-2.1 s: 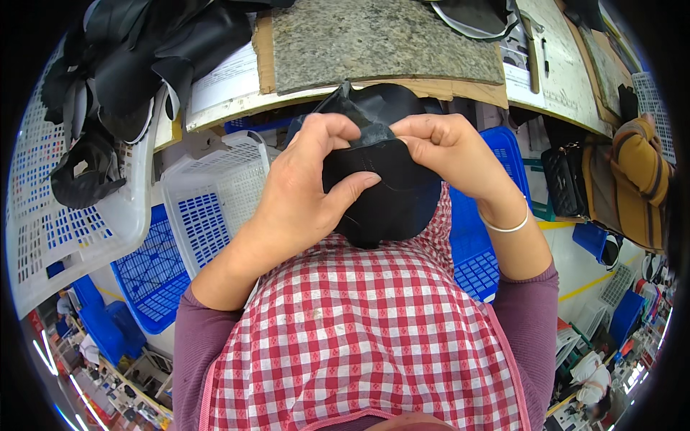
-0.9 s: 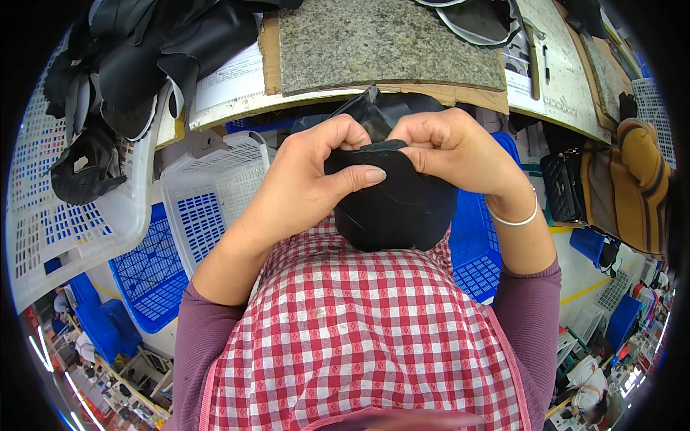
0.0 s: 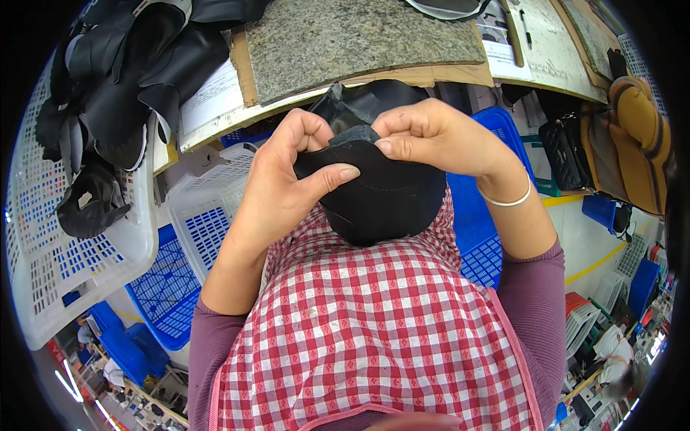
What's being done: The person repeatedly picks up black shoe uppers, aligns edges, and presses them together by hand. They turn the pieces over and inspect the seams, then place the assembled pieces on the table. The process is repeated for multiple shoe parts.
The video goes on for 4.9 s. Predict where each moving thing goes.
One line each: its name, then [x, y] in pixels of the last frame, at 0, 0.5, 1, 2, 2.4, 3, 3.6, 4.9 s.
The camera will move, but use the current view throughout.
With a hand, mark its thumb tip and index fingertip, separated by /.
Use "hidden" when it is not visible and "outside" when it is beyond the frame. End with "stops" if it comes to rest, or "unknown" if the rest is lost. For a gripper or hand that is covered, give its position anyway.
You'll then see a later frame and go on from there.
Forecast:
black leather shoe upper with grey lining: [375, 170] [374, 172] [377, 173] [368, 171] [364, 170] [359, 170] [377, 176] [395, 151]
left hand: [352, 173]/[328, 146] [357, 196]/[353, 168] [352, 191]/[355, 171] [350, 173]/[325, 130] [357, 177]/[333, 128] [353, 178]/[337, 150] [339, 165]/[336, 160] [365, 155]/[356, 134]
right hand: [376, 152]/[370, 152] [368, 142]/[375, 145] [384, 164]/[385, 163] [378, 173]/[374, 151] [382, 145]/[367, 135] [377, 148]/[359, 142] [362, 174]/[354, 166] [382, 180]/[400, 158]

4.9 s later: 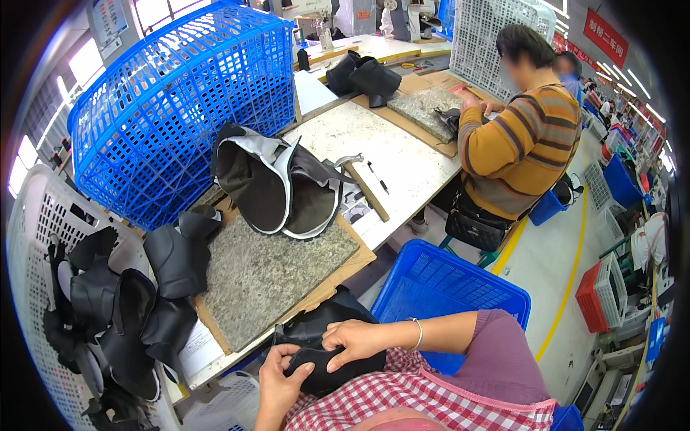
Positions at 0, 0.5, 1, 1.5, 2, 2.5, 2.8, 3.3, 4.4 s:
black leather shoe upper with grey lining: [329, 350] [320, 353] [310, 374] [302, 390] [291, 394] [292, 395] [290, 393] [296, 391] [253, 398]
left hand: [310, 364]/[299, 353] [304, 366]/[298, 366] [277, 370]/[269, 369] [271, 389]/[251, 372] [265, 390]/[257, 376] [265, 383]/[262, 382] [269, 392]/[261, 382] [272, 398]/[263, 387] [171, 384]/[182, 384]
right hand: [331, 372]/[338, 351] [332, 365]/[336, 351] [303, 375]/[306, 350] [264, 385]/[267, 374] [290, 401]/[291, 383] [294, 393]/[300, 375] [293, 393]/[289, 384] [291, 381]/[293, 379] [272, 357]/[272, 347]

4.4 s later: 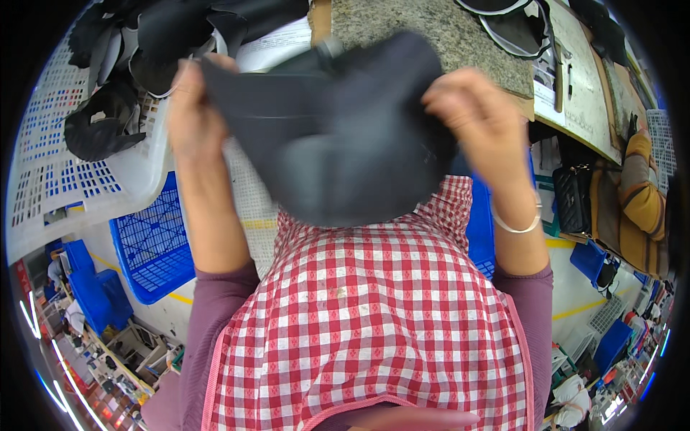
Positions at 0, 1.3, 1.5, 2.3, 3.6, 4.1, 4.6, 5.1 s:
black leather shoe upper with grey lining: [340, 135] [392, 161] [400, 168] [384, 151] [402, 158] [412, 147] [424, 157] [441, 155]
left hand: [218, 57]/[236, 64] [358, 99]/[359, 71] [404, 156]/[429, 132] [345, 173]/[349, 165] [391, 135]/[389, 120] [380, 148]/[382, 135] [402, 155]/[395, 142] [422, 212]/[418, 205]
right hand: [425, 103]/[429, 92] [446, 168]/[448, 133] [445, 177]/[449, 138] [447, 195]/[448, 178] [431, 157]/[441, 146] [438, 122]/[447, 113] [439, 140]/[439, 134] [433, 119]/[436, 126]

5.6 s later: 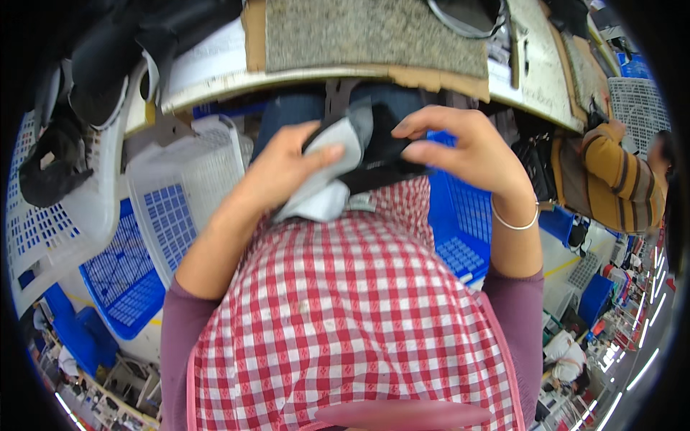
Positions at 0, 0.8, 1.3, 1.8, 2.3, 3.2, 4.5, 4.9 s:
black leather shoe upper with grey lining: [350, 156] [363, 156] [353, 159] [350, 167] [343, 172] [343, 175] [337, 171] [336, 172]
left hand: [347, 152]/[342, 144] [357, 113]/[364, 99] [315, 211]/[331, 201] [323, 153]/[329, 145] [323, 145]/[321, 147] [326, 161]/[335, 150] [311, 171]/[315, 159] [338, 173]/[345, 161]
right hand: [420, 140]/[414, 125] [355, 140]/[357, 137] [358, 156]/[344, 139] [346, 175]/[342, 163] [334, 167]/[338, 162] [359, 154]/[370, 139] [367, 162]/[373, 132] [366, 162]/[372, 138]

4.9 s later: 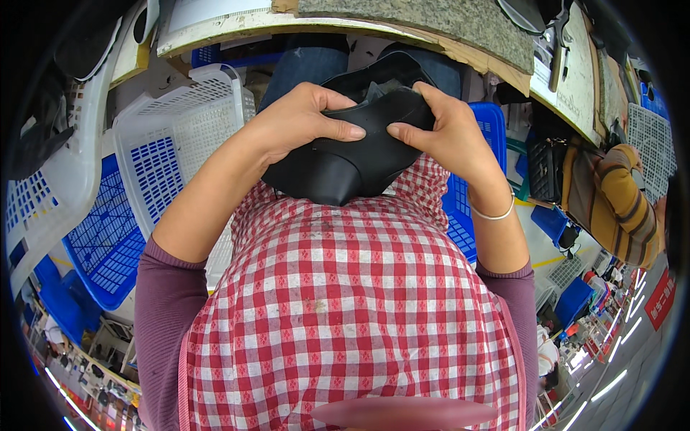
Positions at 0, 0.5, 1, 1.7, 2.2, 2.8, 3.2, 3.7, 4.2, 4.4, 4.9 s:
black leather shoe upper with grey lining: [356, 135] [365, 131] [364, 136] [372, 131] [367, 132] [372, 134] [404, 79] outside hidden hidden hidden
left hand: [359, 135]/[366, 123] [359, 131]/[363, 119] [376, 94]/[379, 92] [363, 96]/[371, 92] [372, 112]/[347, 107] [380, 115]/[379, 103] [297, 68]/[285, 43] [382, 65]/outside unknown
right hand: [393, 129]/[402, 103] [411, 115]/[417, 107] [403, 118]/[425, 98] [399, 118]/[408, 102] [395, 110]/[412, 106] [397, 124]/[401, 103] [443, 105]/[458, 83] [410, 58]/[402, 24] unknown

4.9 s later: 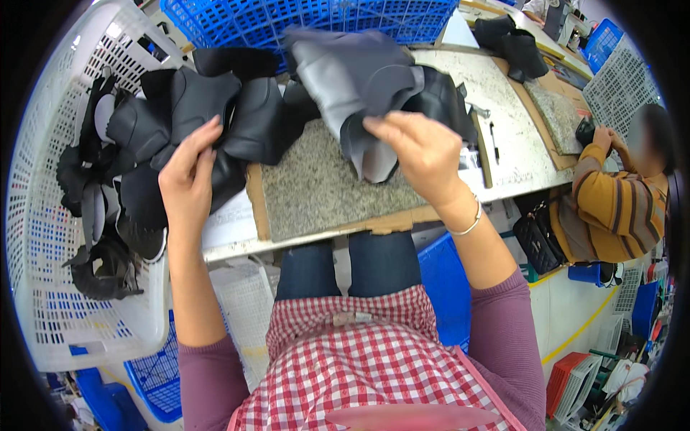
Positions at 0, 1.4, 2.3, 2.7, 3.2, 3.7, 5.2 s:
black leather shoe upper with grey lining: [354, 95] [332, 174] [282, 182] [311, 194] [301, 221] [292, 232] [329, 189]
left hand: [208, 146]/[218, 126] [304, 239]/[300, 234] [258, 255]/[265, 244] [275, 256]/[279, 250] [285, 274]/[289, 251] [287, 292]/[281, 269] [303, 225]/[315, 206]
right hand: [391, 136]/[376, 122] [394, 114]/[394, 124] [363, 191]/[340, 176] [321, 248]/[289, 233] [326, 244]/[311, 237] [331, 260]/[314, 251] [346, 190]/[338, 194]

